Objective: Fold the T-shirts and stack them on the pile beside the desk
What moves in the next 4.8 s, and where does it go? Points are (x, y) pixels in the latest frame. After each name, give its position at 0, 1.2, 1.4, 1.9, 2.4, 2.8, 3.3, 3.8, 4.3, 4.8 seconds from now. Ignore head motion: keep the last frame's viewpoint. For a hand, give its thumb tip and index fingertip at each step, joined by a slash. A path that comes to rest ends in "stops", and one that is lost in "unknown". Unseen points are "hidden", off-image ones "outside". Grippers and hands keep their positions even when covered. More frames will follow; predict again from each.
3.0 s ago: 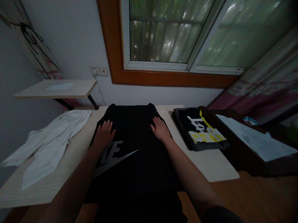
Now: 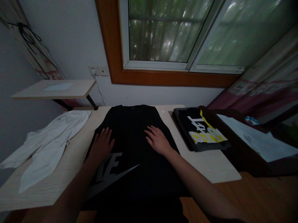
black Nike T-shirt: (133, 153) (135, 157) (135, 157) (134, 154) (131, 153) (120, 152) (115, 154) (121, 154) (128, 153) (126, 154)
left hand: (113, 141)/(111, 131) (116, 140)/(117, 131) (117, 136)/(117, 130) (143, 118)/(142, 115) (135, 111)/(135, 113) (124, 105)/(123, 106) (116, 111)/(116, 108) (119, 112)/(119, 110) (127, 110)/(127, 106) (127, 109)/(127, 105)
right hand: (148, 138)/(145, 131) (164, 127)/(166, 122) (163, 127)/(166, 127) (152, 130)/(150, 126) (141, 135)/(141, 133) (120, 128)/(122, 126) (109, 131)/(109, 130) (130, 137)/(131, 138) (129, 139)/(132, 139) (120, 136)/(125, 134)

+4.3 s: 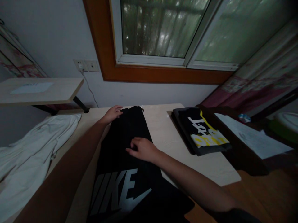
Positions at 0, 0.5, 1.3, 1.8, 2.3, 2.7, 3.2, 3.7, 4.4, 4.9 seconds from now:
black Nike T-shirt: (128, 165) (126, 166) (125, 166) (122, 166) (119, 167) stops
left hand: (124, 113)/(123, 109) (123, 112)/(123, 108) (123, 111)/(123, 106) (120, 106)/(121, 102) (117, 111)/(117, 108) (118, 111)/(117, 108) (117, 113)/(116, 109) (115, 114)/(116, 109) (115, 113)/(117, 109) (117, 119)/(122, 114)
right hand: (128, 150)/(132, 150) (117, 147)/(124, 143) (120, 142)/(123, 141) (118, 135)/(117, 132) (107, 140)/(107, 137) (107, 141)/(103, 141) (113, 144)/(105, 141) (107, 137)/(102, 137) (107, 140)/(102, 136) (116, 149)/(110, 142)

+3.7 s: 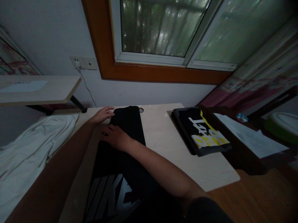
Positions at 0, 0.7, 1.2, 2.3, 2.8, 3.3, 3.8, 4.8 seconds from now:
black Nike T-shirt: (120, 168) (119, 168) (118, 168) (120, 166) (120, 166) (125, 167) (129, 161) (134, 156)
left hand: (115, 115)/(115, 109) (115, 113)/(116, 109) (117, 120)/(122, 114) (130, 119)/(133, 112) (129, 117)/(133, 110) (118, 135)/(123, 134) (115, 133)/(119, 129) (119, 128)/(121, 122)
right hand: (106, 139)/(101, 139) (107, 141)/(101, 137) (116, 151)/(110, 144) (121, 152)/(115, 144) (122, 153)/(116, 144) (141, 156)/(136, 145) (145, 144)/(141, 136) (144, 127)/(141, 122)

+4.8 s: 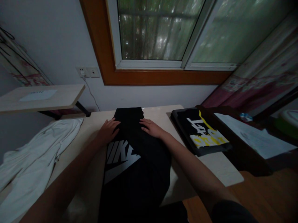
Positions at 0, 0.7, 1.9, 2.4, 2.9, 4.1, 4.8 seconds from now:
black Nike T-shirt: (133, 156) (132, 155) (130, 154) (130, 158) (130, 148) stops
left hand: (119, 130)/(121, 124) (118, 139)/(122, 133) (123, 164)/(131, 155) (109, 168)/(120, 164) (113, 153)/(121, 149) (113, 172)/(114, 173) (109, 172)/(106, 180)
right hand: (142, 129)/(139, 123) (145, 133)/(142, 127) (135, 178)/(130, 174) (146, 149)/(142, 143) (145, 140)/(141, 136) (163, 173)/(160, 168) (160, 178)/(156, 176)

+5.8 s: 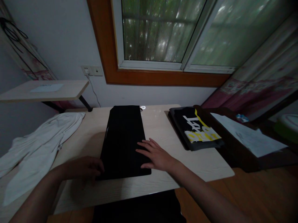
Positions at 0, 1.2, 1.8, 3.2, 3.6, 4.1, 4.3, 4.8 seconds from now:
black Nike T-shirt: (125, 142) (124, 143) (122, 143) (124, 152) stops
left hand: (100, 172)/(103, 172) (109, 134)/(105, 128) (106, 139)/(105, 131) (109, 141)/(106, 145) (109, 131)/(106, 133) (105, 132)/(104, 132) (105, 132)/(106, 127) (126, 128)/(125, 121)
right hand: (142, 169)/(137, 150) (142, 170)/(136, 154) (142, 174)/(136, 155) (141, 154)/(143, 156) (139, 157)/(136, 151) (137, 164)/(132, 150) stops

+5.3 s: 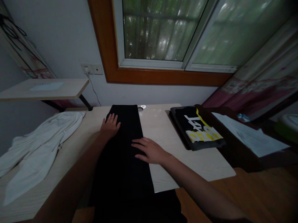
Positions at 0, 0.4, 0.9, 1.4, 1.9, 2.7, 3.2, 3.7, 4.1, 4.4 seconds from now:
left hand: (119, 123)/(117, 116) (119, 124)/(117, 116) (119, 124)/(117, 116) (118, 125)/(116, 117) (118, 125)/(116, 118) (117, 125)/(116, 118) (115, 125)/(115, 120) (101, 138)/(110, 134) (100, 144)/(109, 139) (103, 147)/(111, 144)
right hand: (136, 157)/(131, 145) (133, 136)/(134, 126) (139, 133)/(137, 125) (139, 132)/(139, 124) (143, 129)/(141, 122) (143, 130)/(140, 124) (143, 133)/(138, 127) (143, 138)/(136, 135) (142, 140)/(135, 138) (138, 143)/(134, 142)

